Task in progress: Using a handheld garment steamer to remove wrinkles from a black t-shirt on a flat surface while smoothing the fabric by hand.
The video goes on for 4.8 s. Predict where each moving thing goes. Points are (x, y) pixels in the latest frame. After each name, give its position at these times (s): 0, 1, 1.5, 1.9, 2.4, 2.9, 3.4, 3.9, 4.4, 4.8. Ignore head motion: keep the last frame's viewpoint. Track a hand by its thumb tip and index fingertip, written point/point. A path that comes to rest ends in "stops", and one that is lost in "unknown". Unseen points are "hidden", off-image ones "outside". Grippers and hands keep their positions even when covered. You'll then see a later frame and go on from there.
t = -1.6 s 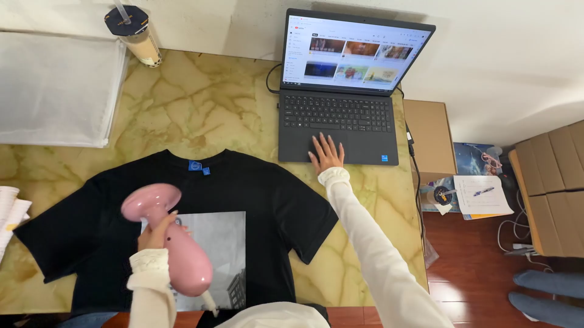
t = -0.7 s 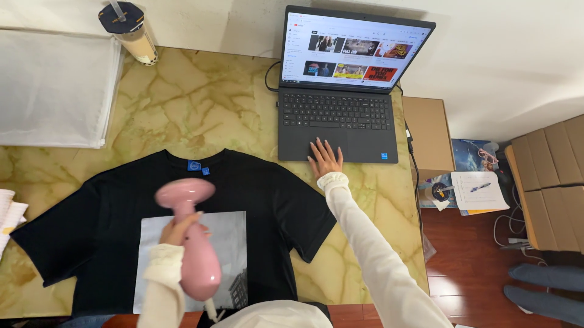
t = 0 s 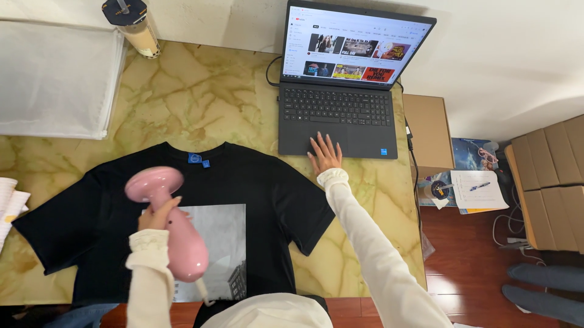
pink handheld garment steamer: (173, 225) (212, 233) (203, 234) (241, 240) (159, 260) (185, 256) (208, 278) (125, 291) (140, 281) (202, 288)
left hand: (185, 200)/(161, 204) (235, 209)/(221, 208) (213, 209)/(193, 211) (262, 222)/(250, 214) (178, 234)/(163, 231) (204, 235)/(192, 226) (224, 266)/(221, 254) (134, 267)/(127, 259) (149, 256)/(142, 249) (225, 273)/(220, 259)
right hand: (309, 155)/(310, 140) (303, 153)/(304, 138) (264, 197)/(264, 180) (271, 202)/(268, 188) (266, 205)/(266, 189) (269, 208)/(270, 191) (257, 222)/(257, 204) (256, 222)/(258, 207) (251, 225)/(254, 211) (255, 236)/(254, 222)

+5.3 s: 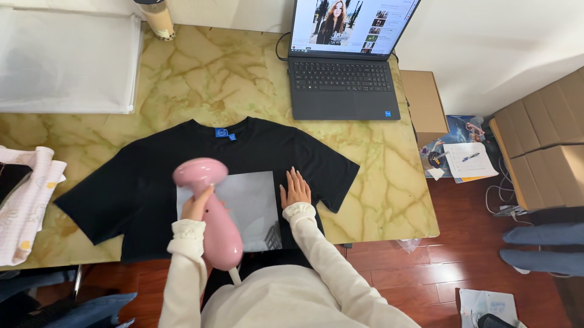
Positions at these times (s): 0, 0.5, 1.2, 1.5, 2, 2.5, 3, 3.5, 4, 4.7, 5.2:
pink handheld garment steamer: (214, 214) (237, 207) (289, 186) (330, 179) (350, 179) (358, 178) (354, 185) (356, 185) (323, 202) (218, 227) (211, 235)
left hand: (230, 183)/(213, 194) (259, 179)/(239, 180) (308, 160)/(290, 165) (351, 153)/(323, 159) (366, 153)/(340, 159) (380, 151)/(347, 158) (379, 159)/(345, 165) (379, 160)/(349, 166) (344, 174)/(318, 181) (238, 198)/(217, 196) (232, 210)/(221, 208)
right hand: (281, 187)/(288, 173) (279, 175)/(281, 161) (335, 160)/(336, 152) (358, 162)/(357, 157) (369, 162)/(369, 152) (370, 162)/(370, 153) (368, 163)/(367, 156) (368, 163)/(366, 158) (365, 163)/(365, 158) (255, 178)/(255, 157) (265, 171)/(271, 151)

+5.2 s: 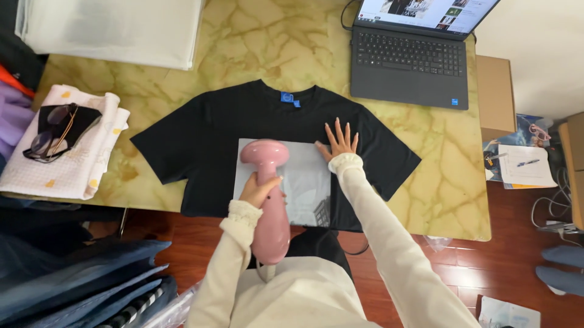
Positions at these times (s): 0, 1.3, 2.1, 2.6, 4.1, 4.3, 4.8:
pink handheld garment steamer: (269, 200) (293, 220) (217, 229) (284, 264) (232, 208) (234, 195) (279, 192)
left hand: (295, 179)/(278, 176) (323, 200)/(303, 192) (218, 202)/(199, 205) (308, 241)/(294, 231) (236, 181)/(220, 180) (236, 168)/(218, 170) (303, 168)/(284, 166)
right hand: (316, 145)/(325, 126) (340, 190)/(344, 176) (337, 195)/(344, 177) (337, 196)/(344, 178) (323, 182)/(323, 166) (322, 177)/(322, 163) (322, 152)/(324, 136)

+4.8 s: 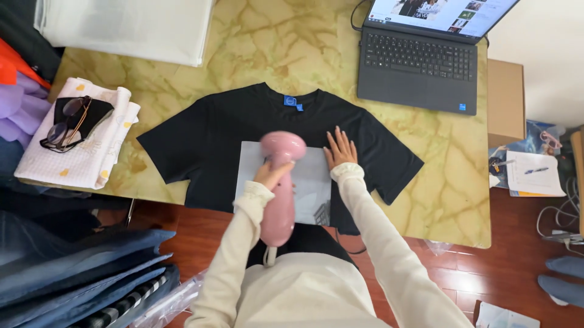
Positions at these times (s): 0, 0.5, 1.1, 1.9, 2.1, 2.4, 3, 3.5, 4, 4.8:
pink handheld garment steamer: (280, 188) (235, 156) (268, 158) (237, 123) (232, 110) (207, 122) (147, 141) (169, 137) (164, 148) (139, 163)
left hand: (304, 166)/(286, 163) (241, 130)/(223, 134) (284, 130)/(268, 135) (257, 96)/(244, 100) (248, 82)/(236, 87) (224, 94)/(214, 98) (157, 111)/(147, 117) (178, 112)/(179, 115) (171, 119)/(167, 120) (146, 136)/(145, 135)
right hand: (325, 150)/(328, 135) (341, 147)/(349, 133) (306, 137)/(307, 122) (281, 135)/(283, 119) stops

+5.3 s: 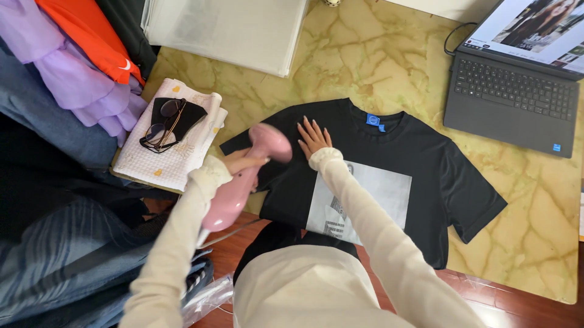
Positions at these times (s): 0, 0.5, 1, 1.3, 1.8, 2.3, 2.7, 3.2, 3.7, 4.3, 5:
pink handheld garment steamer: (244, 177) (245, 169) (206, 205) (226, 183) (264, 142) (243, 174) (274, 158) (225, 203) (264, 159) (262, 175) (244, 193)
left hand: (264, 161)/(261, 155) (257, 147)/(253, 142) (229, 189)/(227, 184) (244, 162)/(240, 156) (269, 115)/(261, 116) (255, 146)/(237, 143) (292, 131)/(278, 130) (237, 162)/(233, 165) (280, 135)/(270, 132) (271, 149)/(264, 147) (265, 165)/(246, 160)
right hand: (299, 142)/(298, 125) (299, 141)/(297, 124) (299, 142)/(297, 125) (299, 142)/(297, 125) (301, 142)/(299, 126) (302, 144)/(299, 127) (302, 127)/(298, 108) (303, 127)/(298, 109) (307, 140)/(307, 122) stops

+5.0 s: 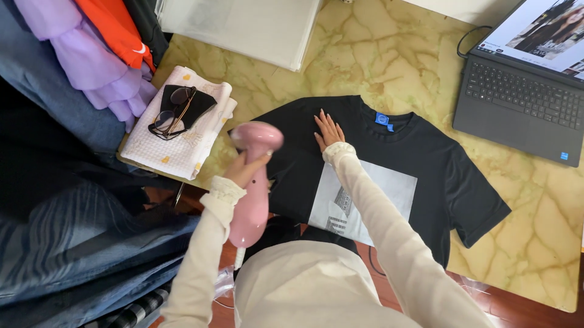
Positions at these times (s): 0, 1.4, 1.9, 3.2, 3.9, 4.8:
pink handheld garment steamer: (253, 183) (386, 201) (390, 228) (452, 261) (480, 276) (478, 279)
left hand: (275, 156)/(255, 151) (300, 143)/(300, 145) (318, 164)/(317, 147) (333, 193)/(325, 173) (358, 195)/(356, 178) (371, 194)/(368, 178)
right hand: (315, 134)/(315, 117) (361, 183)/(367, 184) (378, 225)/(389, 223) (505, 311)/(510, 300) (454, 272)/(451, 265) (453, 256)/(448, 246)

